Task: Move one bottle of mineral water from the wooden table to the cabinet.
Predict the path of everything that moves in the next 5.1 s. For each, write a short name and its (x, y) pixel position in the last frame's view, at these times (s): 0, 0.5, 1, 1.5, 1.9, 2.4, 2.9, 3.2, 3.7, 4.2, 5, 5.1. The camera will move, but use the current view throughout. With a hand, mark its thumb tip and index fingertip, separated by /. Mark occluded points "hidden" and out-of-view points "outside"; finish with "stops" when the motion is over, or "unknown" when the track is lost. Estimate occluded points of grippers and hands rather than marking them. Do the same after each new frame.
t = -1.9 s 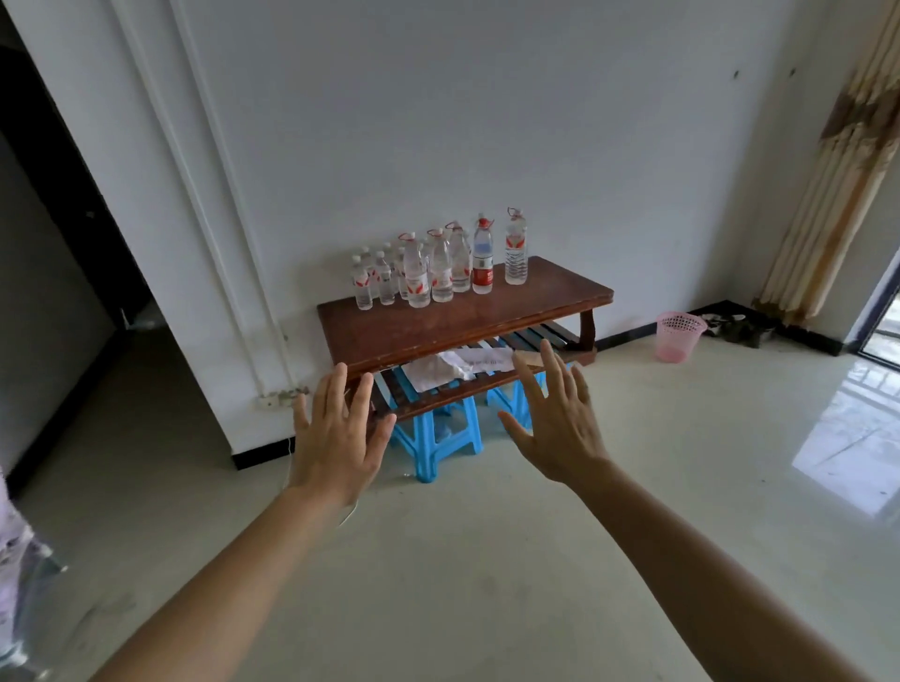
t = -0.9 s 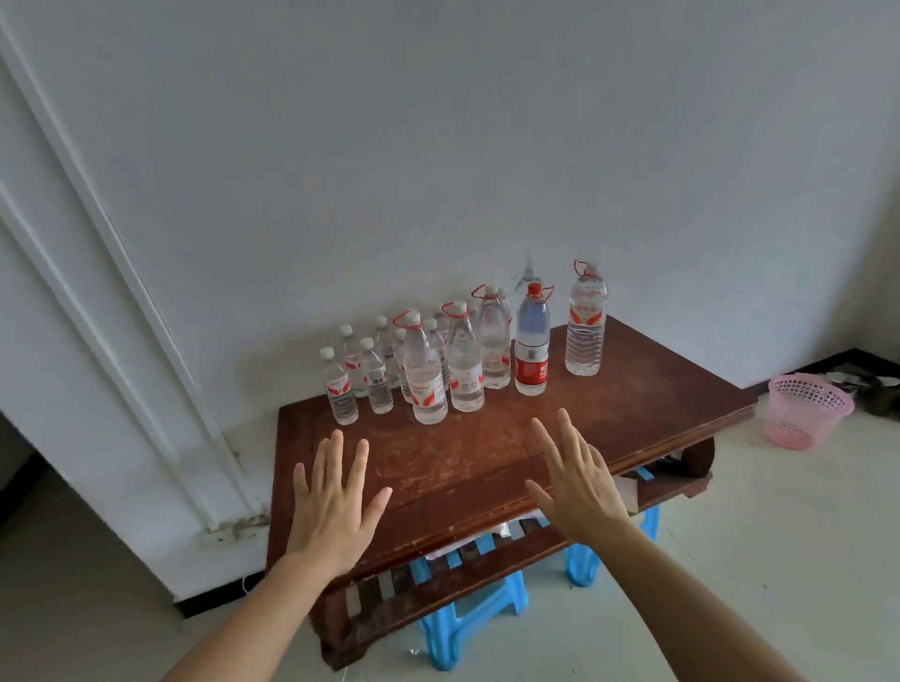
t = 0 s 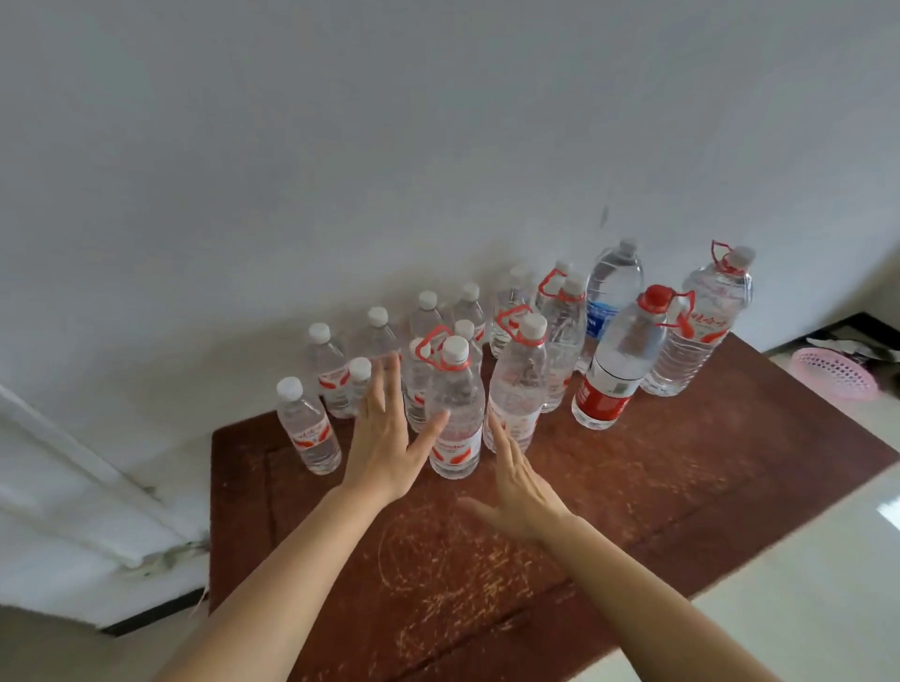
large water bottle with white cap and red handle: (454, 412) (454, 405) (351, 495) (376, 544) (386, 564) (415, 628) outside hidden hidden hidden hidden hidden
left hand: (447, 411)/(389, 350) (493, 384)/(423, 338) (337, 463)/(282, 484) (319, 528)/(307, 546) (396, 570)/(374, 497) outside/(417, 598) outside unknown
right hand: (455, 498)/(492, 408) (442, 466)/(488, 399) (403, 526)/(403, 451) (406, 570)/(419, 502) (415, 605)/(416, 492) (473, 665)/(469, 577) outside unknown

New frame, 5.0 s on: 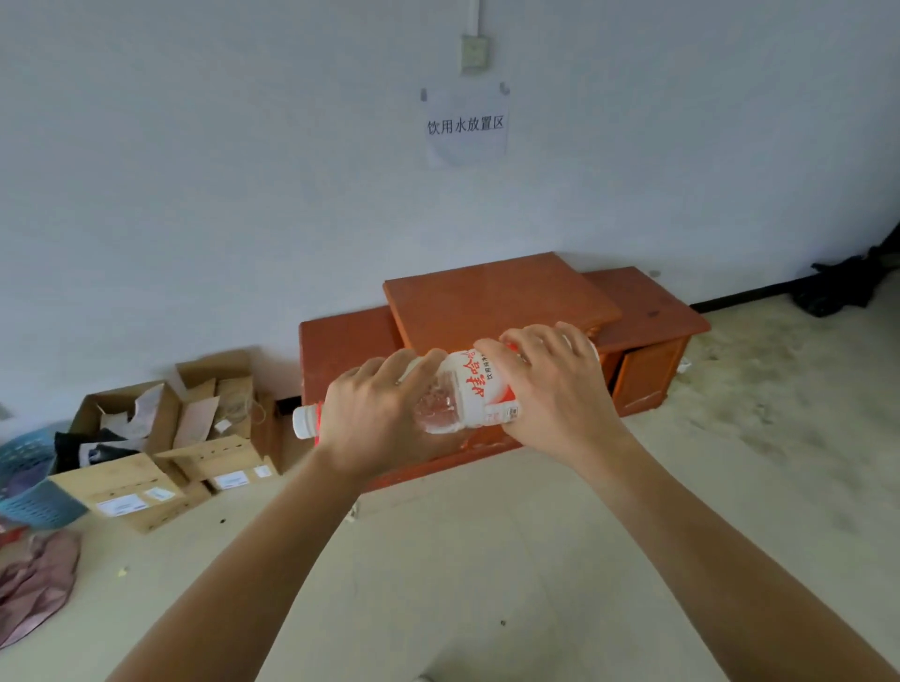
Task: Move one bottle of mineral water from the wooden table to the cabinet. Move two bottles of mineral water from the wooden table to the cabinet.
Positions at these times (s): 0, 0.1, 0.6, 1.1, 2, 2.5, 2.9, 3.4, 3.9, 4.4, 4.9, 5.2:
large water bottle with white cap and red handle: (453, 391) (463, 348) (494, 270) (460, 239) (422, 237) (421, 246) (421, 253) (427, 260) (427, 260) hidden hidden hidden
left hand: (471, 418)/(432, 357) (477, 365)/(444, 313) (516, 265)/(494, 237) (478, 227)/(457, 210) (438, 207)/(419, 210) (438, 229)/(424, 213) (435, 236)/(418, 223) (401, 180)/(382, 168) (332, 85)/(298, 53) outside unknown
right hand: (503, 419)/(492, 342) (507, 372)/(500, 302) (522, 282)/(523, 234) (483, 241)/(479, 205) (442, 245)/(446, 222) (421, 261)/(430, 248) (424, 268)/(432, 254) (439, 189)/(439, 180) (369, 81)/(361, 55) (22, 109)/outside unknown

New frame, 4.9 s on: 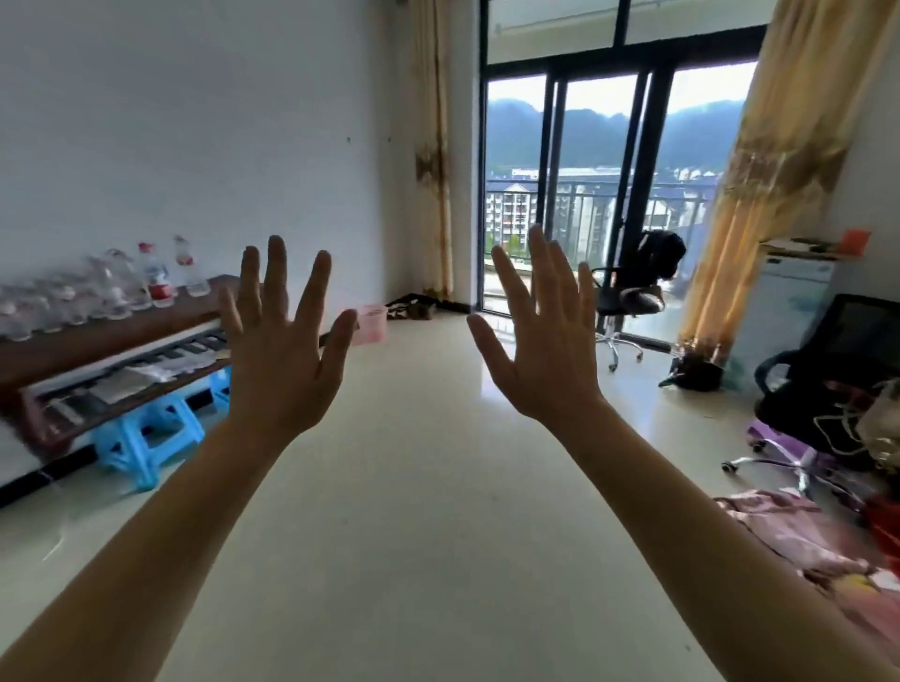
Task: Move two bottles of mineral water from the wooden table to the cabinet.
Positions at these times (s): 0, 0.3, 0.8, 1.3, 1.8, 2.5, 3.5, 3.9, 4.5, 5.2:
small water bottle with white cap: hidden (8, 313) (8, 313) (8, 313) (8, 313) (8, 313) (8, 313) (3, 313) (9, 317) outside
small water bottle with white cap: hidden hidden (39, 309) (39, 309) (39, 309) (39, 309) (39, 309) (40, 309) (51, 306) outside
left hand: (349, 315)/(324, 259) (285, 271)/(256, 230) (138, 282)/(98, 252) (145, 265)/(122, 244) (96, 253)/(69, 238) (31, 258)/(10, 246) (6, 303)/outside (12, 311)/outside (19, 316)/outside outside
right hand: (477, 311)/(503, 248) (376, 262)/(387, 218) (206, 269)/(208, 238) (198, 253)/(200, 229) (132, 242)/(134, 223) (62, 253)/(66, 235) (29, 306)/(44, 293) (31, 315)/(48, 305) (46, 316)/(48, 299) outside

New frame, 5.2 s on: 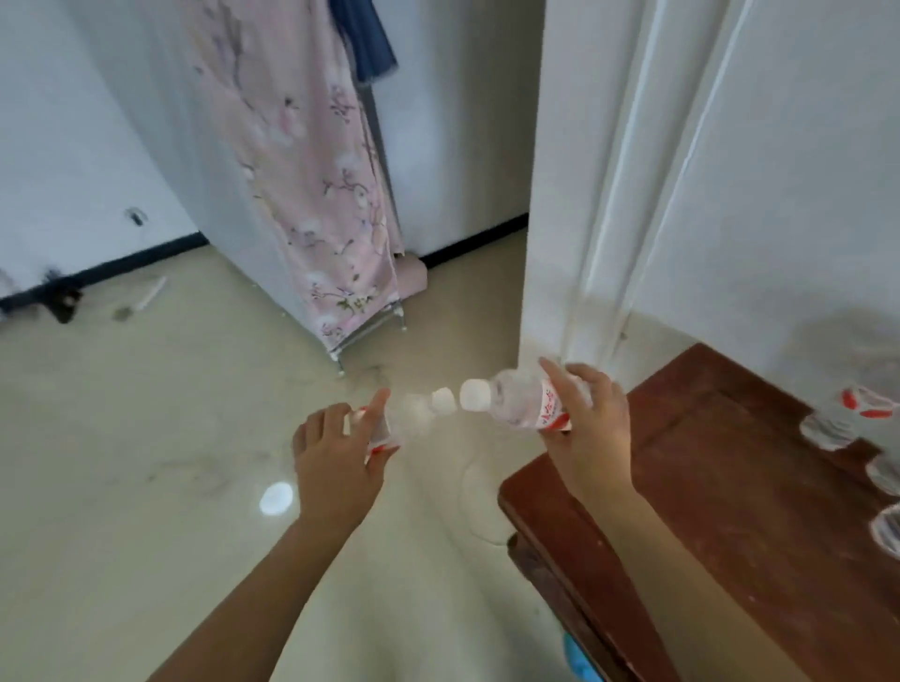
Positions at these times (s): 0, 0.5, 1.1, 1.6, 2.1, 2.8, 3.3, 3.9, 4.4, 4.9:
small water bottle with white cap: (391, 425) outside outside outside hidden hidden hidden hidden hidden hidden
small water bottle with white cap: (532, 399) outside outside outside outside outside hidden hidden hidden hidden
left hand: (394, 448)/(379, 395) outside outside outside unknown
right hand: (537, 427)/(546, 361) outside outside outside outside unknown

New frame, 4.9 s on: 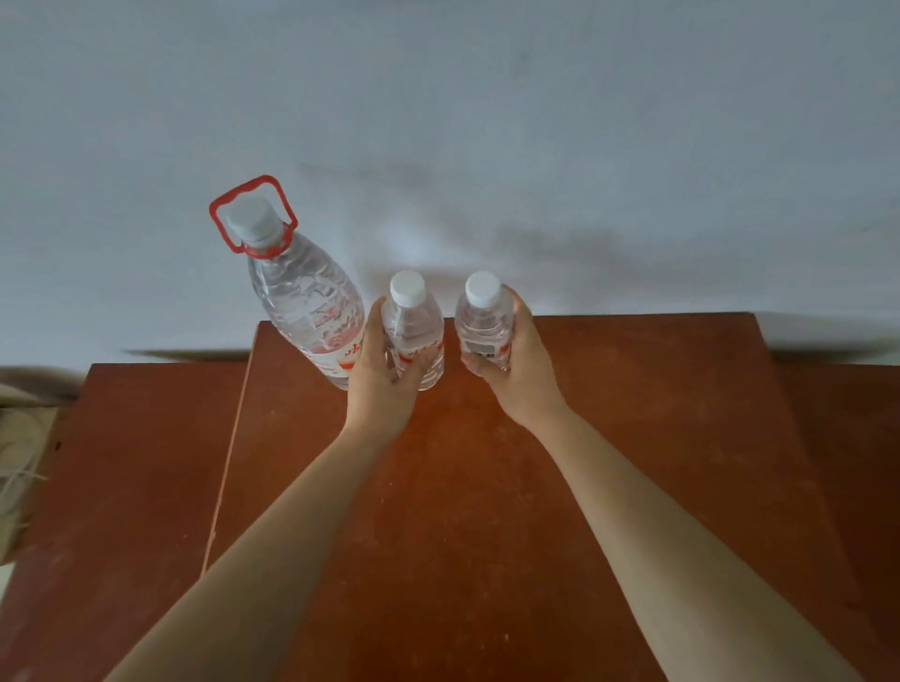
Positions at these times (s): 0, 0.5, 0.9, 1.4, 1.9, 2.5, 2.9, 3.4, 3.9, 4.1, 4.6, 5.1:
small water bottle with white cap: (413, 332) (423, 361) stops
small water bottle with white cap: (485, 328) (505, 362) stops
left hand: (433, 347)/(382, 295) (176, 295)/(97, 177) unknown
right hand: (462, 355)/(496, 292) (468, 211)/(529, 48) unknown

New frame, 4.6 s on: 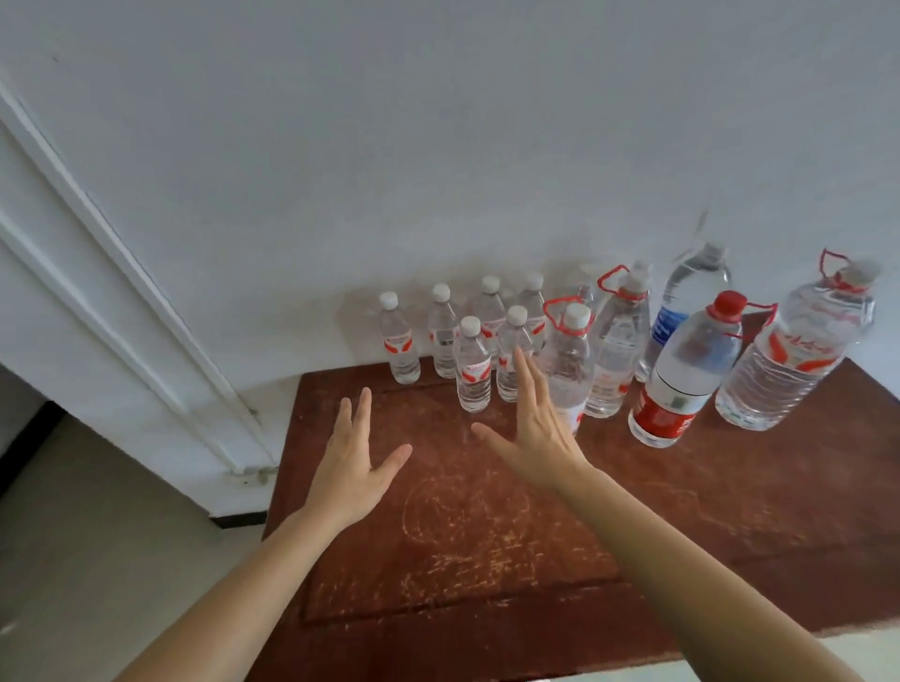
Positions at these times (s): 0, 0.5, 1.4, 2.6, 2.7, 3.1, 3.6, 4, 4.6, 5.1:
small water bottle with white cap: (398, 340) (398, 340) (347, 386) outside hidden hidden hidden hidden hidden hidden
small water bottle with white cap: (472, 366) (472, 366) (442, 389) outside outside hidden hidden hidden hidden hidden
left hand: (412, 444)/(363, 384) (418, 365)/(362, 344) (372, 410)/(337, 378) outside unknown
right hand: (472, 421)/(520, 343) (457, 388)/(495, 337) (431, 415)/(449, 362) outside unknown

